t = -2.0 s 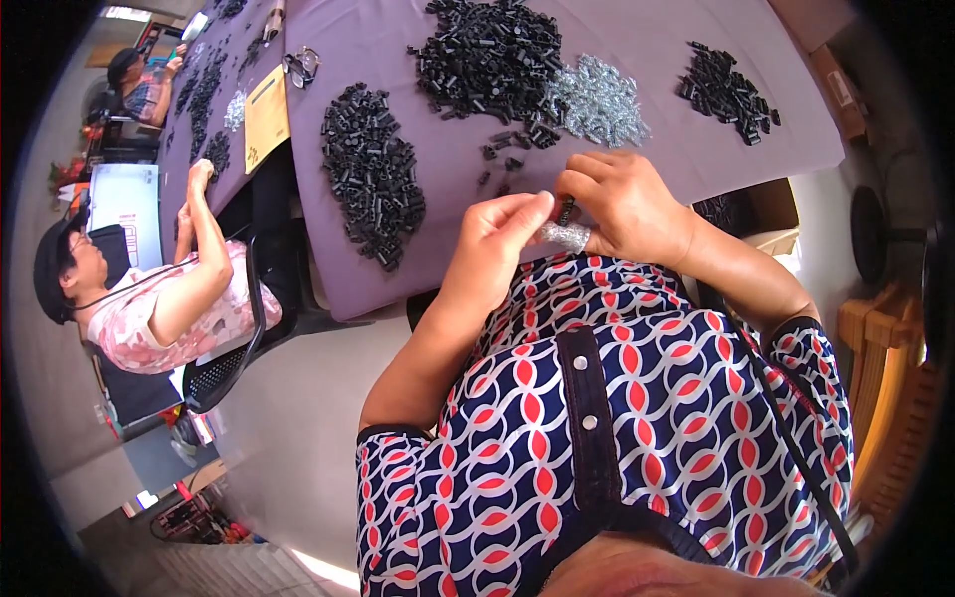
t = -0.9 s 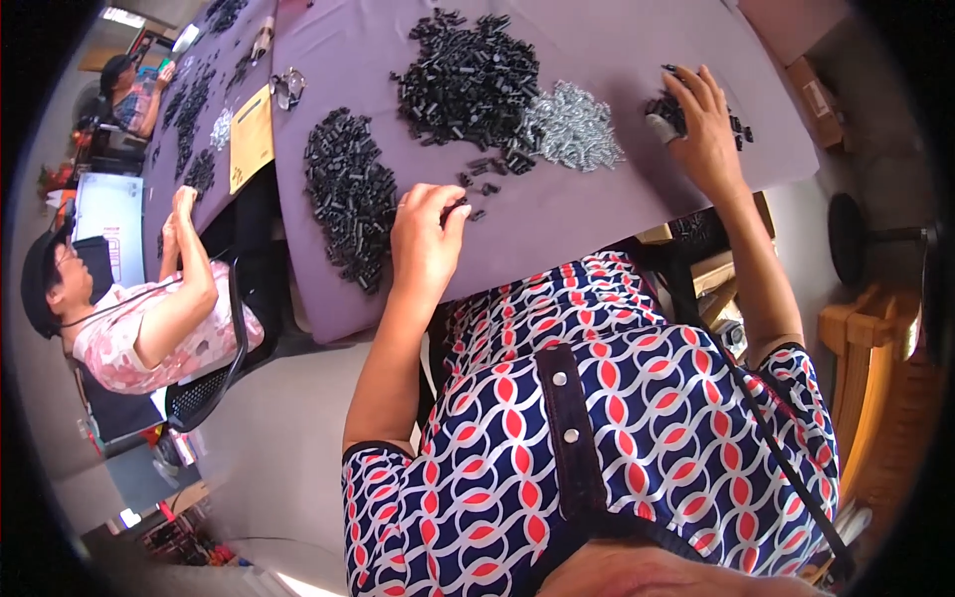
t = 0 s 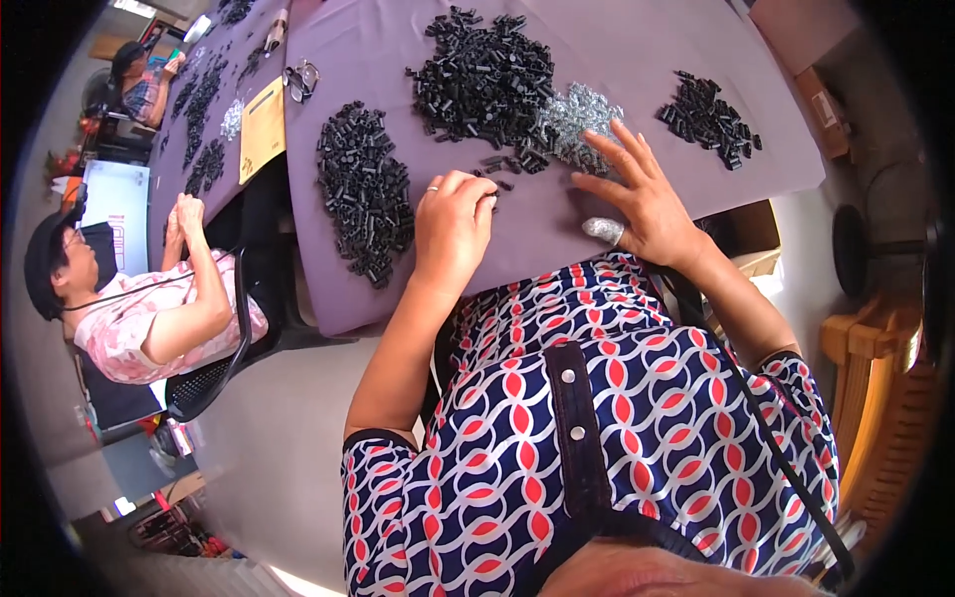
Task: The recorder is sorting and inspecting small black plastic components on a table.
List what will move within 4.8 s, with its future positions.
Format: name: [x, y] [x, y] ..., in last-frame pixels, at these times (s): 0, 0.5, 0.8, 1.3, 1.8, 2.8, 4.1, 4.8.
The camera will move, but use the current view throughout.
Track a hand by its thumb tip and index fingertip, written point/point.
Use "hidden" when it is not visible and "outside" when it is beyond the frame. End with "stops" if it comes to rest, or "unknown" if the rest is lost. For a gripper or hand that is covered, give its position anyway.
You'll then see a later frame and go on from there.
small black plastic clip: hidden hidden hidden hidden hidden hidden [557, 205] [554, 226]
left hand: [492, 199]/[489, 192] [488, 161]/[486, 158] [478, 164]/[474, 160] [493, 164]/[489, 155] [493, 166]/[491, 158] [513, 164]/[514, 153] [553, 215]/[550, 199] [545, 234]/[552, 219]
right hand: [590, 227]/[582, 177] [598, 212]/[589, 172] [623, 206]/[588, 175] [621, 194]/[584, 161] [601, 187]/[568, 164] [617, 194]/[582, 170] [573, 216]/[567, 204] [595, 195]/[582, 202]

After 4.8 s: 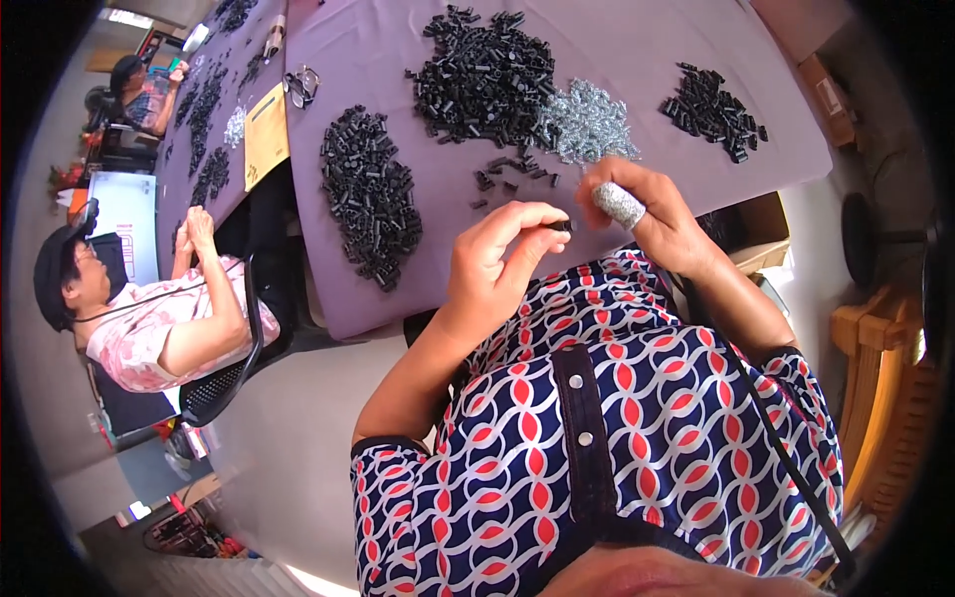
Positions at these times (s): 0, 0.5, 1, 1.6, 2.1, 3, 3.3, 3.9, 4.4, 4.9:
small black plastic clip: [560, 225] [572, 242] [572, 220] hidden hidden hidden hidden hidden hidden hidden
handful of black plastic parts: hidden hidden hidden hidden hidden hidden hidden [464, 106] [482, 98] [471, 89]
left hand: [550, 233]/[557, 218] [564, 248]/[560, 233] [548, 234]/[560, 213] [559, 246]/[568, 209] [485, 199]/[479, 177] [490, 200]/[481, 176] [486, 203]/[475, 187] [496, 201]/[492, 194] [502, 106]/[480, 81] [481, 74]/[445, 62]
right hand: [600, 193]/[587, 199] [601, 243]/[589, 228] [573, 242]/[575, 215] [582, 237]/[580, 222] [687, 130]/[677, 85] [635, 195]/[602, 168] [616, 204]/[594, 186] [614, 194]/[605, 175] [614, 185]/[604, 168] [621, 189]/[602, 171]

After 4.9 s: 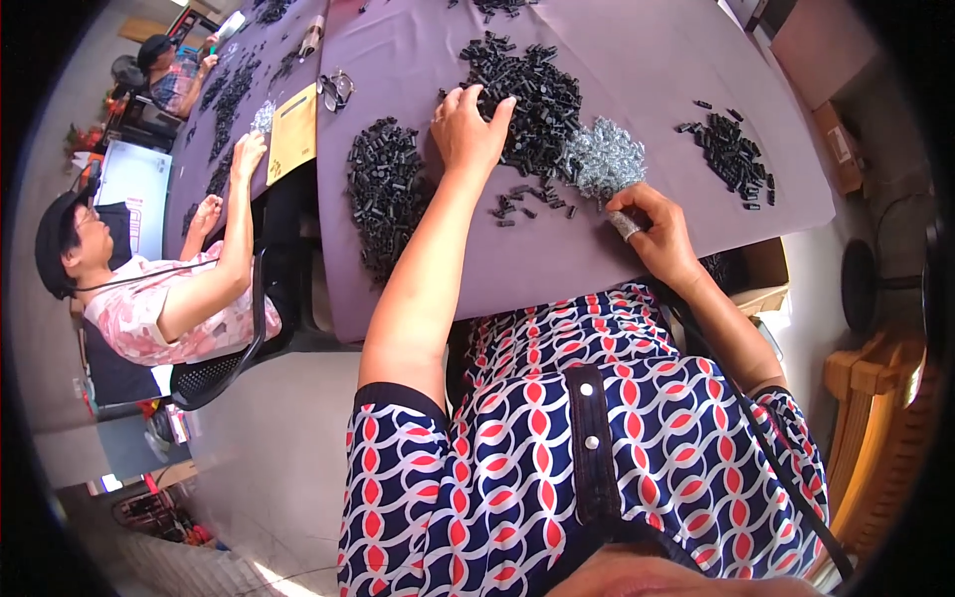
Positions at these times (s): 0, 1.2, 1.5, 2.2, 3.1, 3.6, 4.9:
handful of black plastic parts: [498, 116] [501, 182] [501, 182] [504, 193] [489, 171] [500, 194] [500, 194]
left hand: [510, 103]/[477, 87] [490, 104]/[451, 91] [495, 103]/[469, 94] [499, 173]/[489, 159] [547, 207]/[549, 201] [481, 205]/[483, 195] [548, 239]/[548, 228]
right hand: [631, 226]/[616, 208] [629, 226]/[614, 208] [631, 227]/[614, 209] [628, 227]/[612, 207] [630, 231]/[611, 209] [631, 227]/[614, 207] [603, 248]/[592, 228]

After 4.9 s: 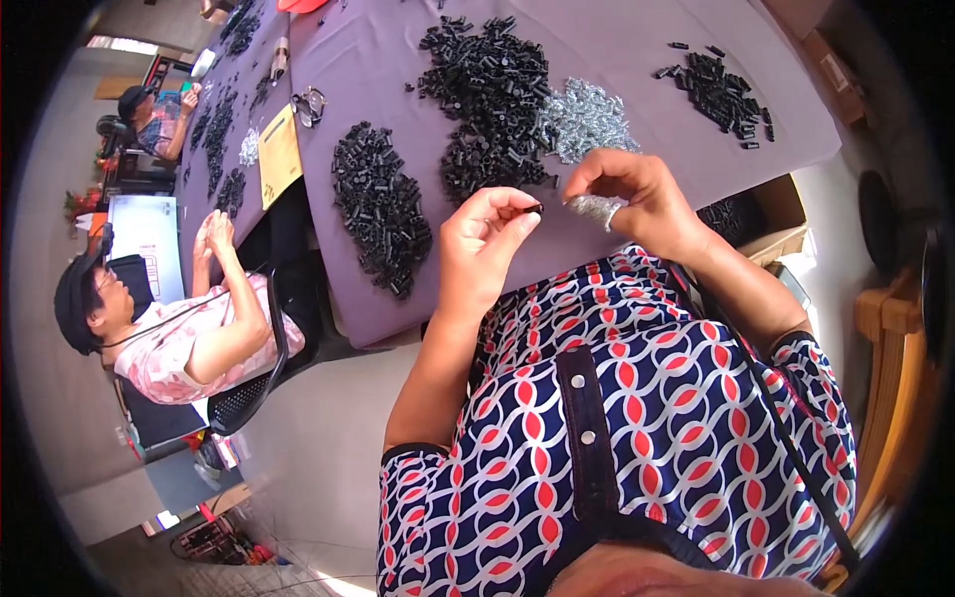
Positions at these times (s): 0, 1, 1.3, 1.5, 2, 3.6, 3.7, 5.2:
small black plastic clip: [534, 209] [574, 264] [576, 280] [575, 277] [520, 229] [556, 220] stops
left hand: [533, 216]/[531, 204] [564, 271]/[563, 240] [568, 280]/[578, 268] [564, 276]/[573, 266] [509, 240]/[518, 232] [550, 228]/[551, 223] [548, 226]/[550, 221] [555, 230]/[557, 222]
right hand: [593, 215]/[576, 197] [594, 281]/[574, 265] [605, 280]/[573, 266] [598, 269]/[571, 250] [584, 179]/[567, 168] [577, 220]/[557, 210] [577, 220]/[555, 208] [579, 231]/[571, 217]

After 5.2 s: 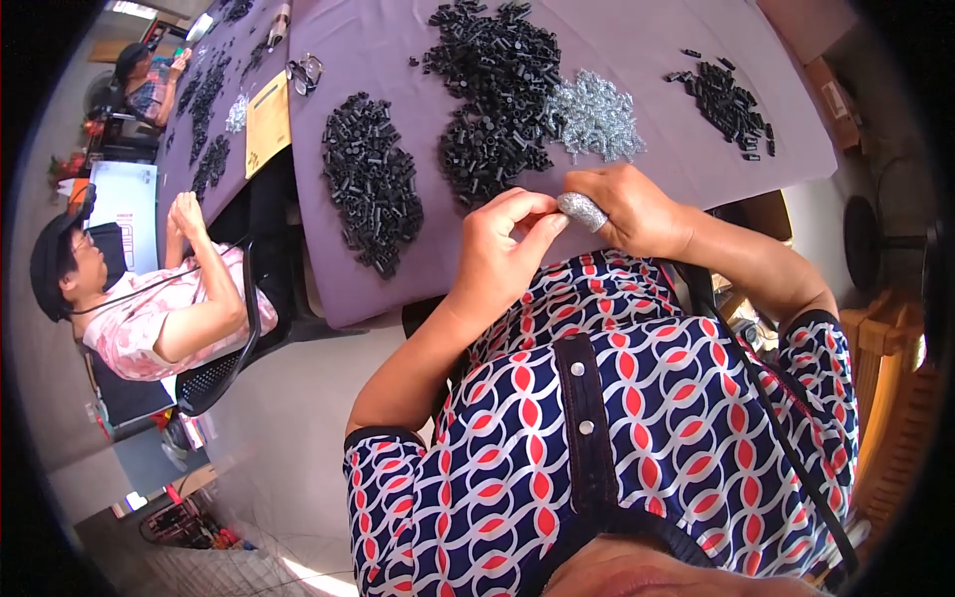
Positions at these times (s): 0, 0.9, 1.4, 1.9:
small black plastic clip: [560, 210] [565, 206] [568, 218] [656, 158]
left hand: [557, 216]/[559, 209] [555, 213]/[559, 208] [552, 215]/[565, 212] [542, 200]/[540, 175]
right hand: [579, 220]/[573, 205] [556, 236]/[559, 196] [560, 242]/[564, 208] [654, 172]/[647, 133]

